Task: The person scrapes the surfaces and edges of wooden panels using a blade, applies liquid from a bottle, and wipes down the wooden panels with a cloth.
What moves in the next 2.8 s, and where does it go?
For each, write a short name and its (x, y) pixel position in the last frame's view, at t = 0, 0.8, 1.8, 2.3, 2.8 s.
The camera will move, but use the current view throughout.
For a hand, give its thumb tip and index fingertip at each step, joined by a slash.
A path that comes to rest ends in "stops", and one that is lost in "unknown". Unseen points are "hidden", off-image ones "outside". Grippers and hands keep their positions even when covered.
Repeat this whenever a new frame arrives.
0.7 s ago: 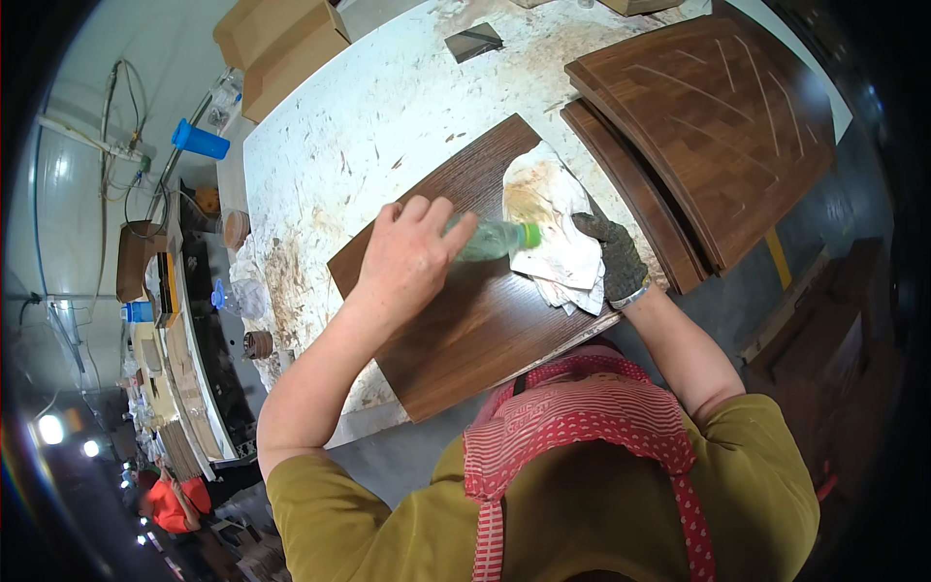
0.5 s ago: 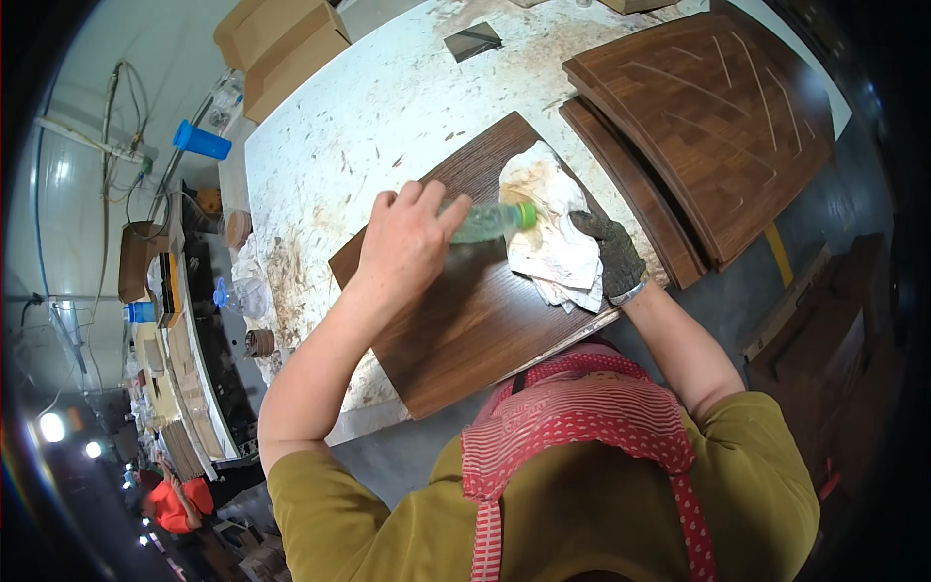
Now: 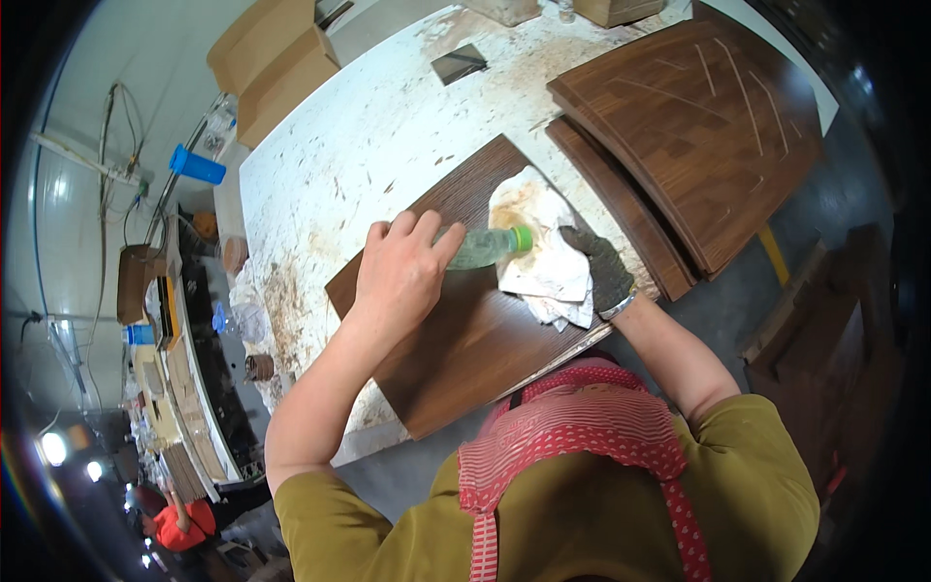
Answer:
clear plastic bottle with green cap: (474, 249) (418, 113) (425, 108) stops
stained white cloth: (543, 250) (580, 219) (515, 151) (509, 169) (540, 151)
flat dark brown wooden panel: (458, 301) (458, 301) (436, 286) (422, 294) (452, 290)
left hand: (429, 257)/(455, 232) (414, 128)/(394, 114) (441, 209)/(437, 188) (439, 203)/(427, 177) (362, 267)/(346, 246)
right hand: (570, 226)/(526, 226) (614, 200)/(587, 191) (484, 161)/(487, 151) (480, 164)/(488, 159) (488, 172)/(500, 159)

